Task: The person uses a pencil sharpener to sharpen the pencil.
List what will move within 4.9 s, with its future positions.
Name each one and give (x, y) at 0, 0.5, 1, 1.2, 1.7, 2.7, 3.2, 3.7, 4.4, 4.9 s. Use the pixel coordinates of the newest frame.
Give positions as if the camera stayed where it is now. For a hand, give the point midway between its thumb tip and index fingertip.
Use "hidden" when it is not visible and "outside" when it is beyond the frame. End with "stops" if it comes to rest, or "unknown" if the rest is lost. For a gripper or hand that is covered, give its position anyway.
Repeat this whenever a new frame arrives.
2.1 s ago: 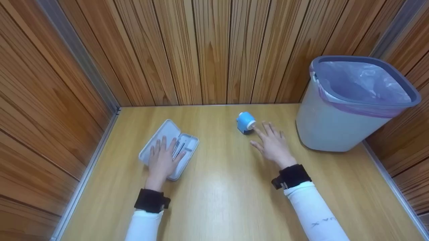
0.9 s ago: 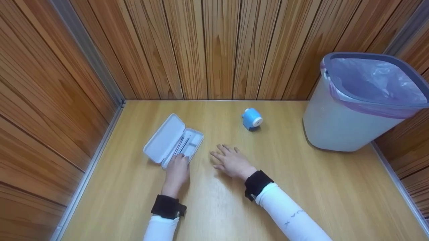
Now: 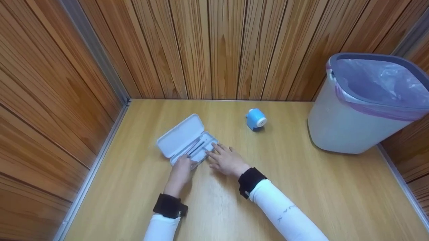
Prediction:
light gray hinged pencil case: (187, 142) (195, 140) (197, 141) (195, 142) (197, 138) (202, 140) stops
red striped pencil: (191, 149) (195, 147) (194, 147) (194, 148) (195, 145) (200, 145) stops
left hand: (198, 165) (196, 161) (197, 170) (197, 171) (197, 166) (194, 165) (194, 166) (198, 160) (204, 159) (202, 151)
right hand: (211, 159) (215, 163) (214, 165) (215, 165) (214, 163) (211, 169) (213, 169) (235, 141) (252, 121) (252, 123)

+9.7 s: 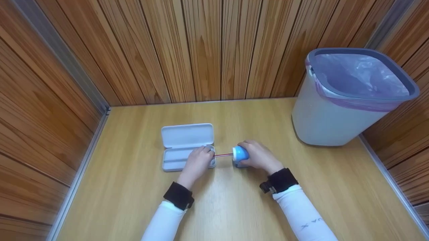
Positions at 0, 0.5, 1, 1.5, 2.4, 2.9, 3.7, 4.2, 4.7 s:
left hand: (215, 156) (214, 156) (217, 156) (219, 157) (223, 155) (223, 155) (216, 155) (228, 153) (241, 154)
right hand: (241, 155) (241, 155) (240, 155) (240, 155) (239, 155) (240, 155) (233, 156) (251, 156) (253, 157)

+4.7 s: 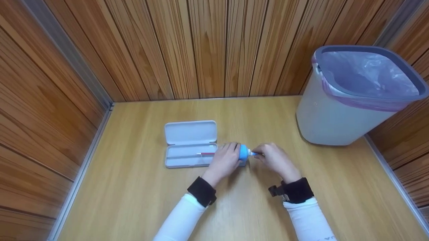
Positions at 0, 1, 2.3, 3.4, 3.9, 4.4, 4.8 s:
right hand: (256, 156) (256, 150) (255, 141) (254, 146) (256, 153) stops

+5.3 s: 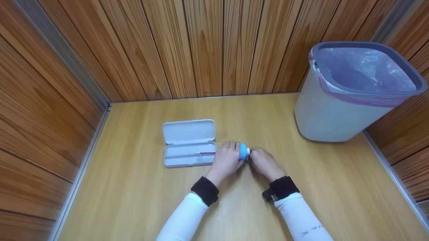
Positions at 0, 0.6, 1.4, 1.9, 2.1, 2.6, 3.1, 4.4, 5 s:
right hand: (253, 158) (253, 163) (254, 163) (255, 159) (255, 158) (255, 150) (254, 144) (252, 141) (253, 149)

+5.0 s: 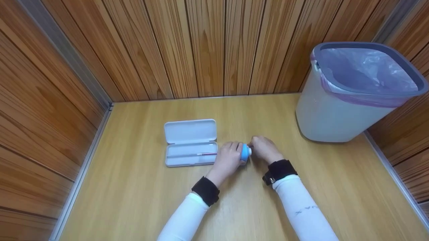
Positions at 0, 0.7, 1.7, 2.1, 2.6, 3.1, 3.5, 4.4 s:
right hand: (254, 149) (256, 156) (254, 164) (256, 166) (257, 160) (257, 152) (257, 148) (255, 141)

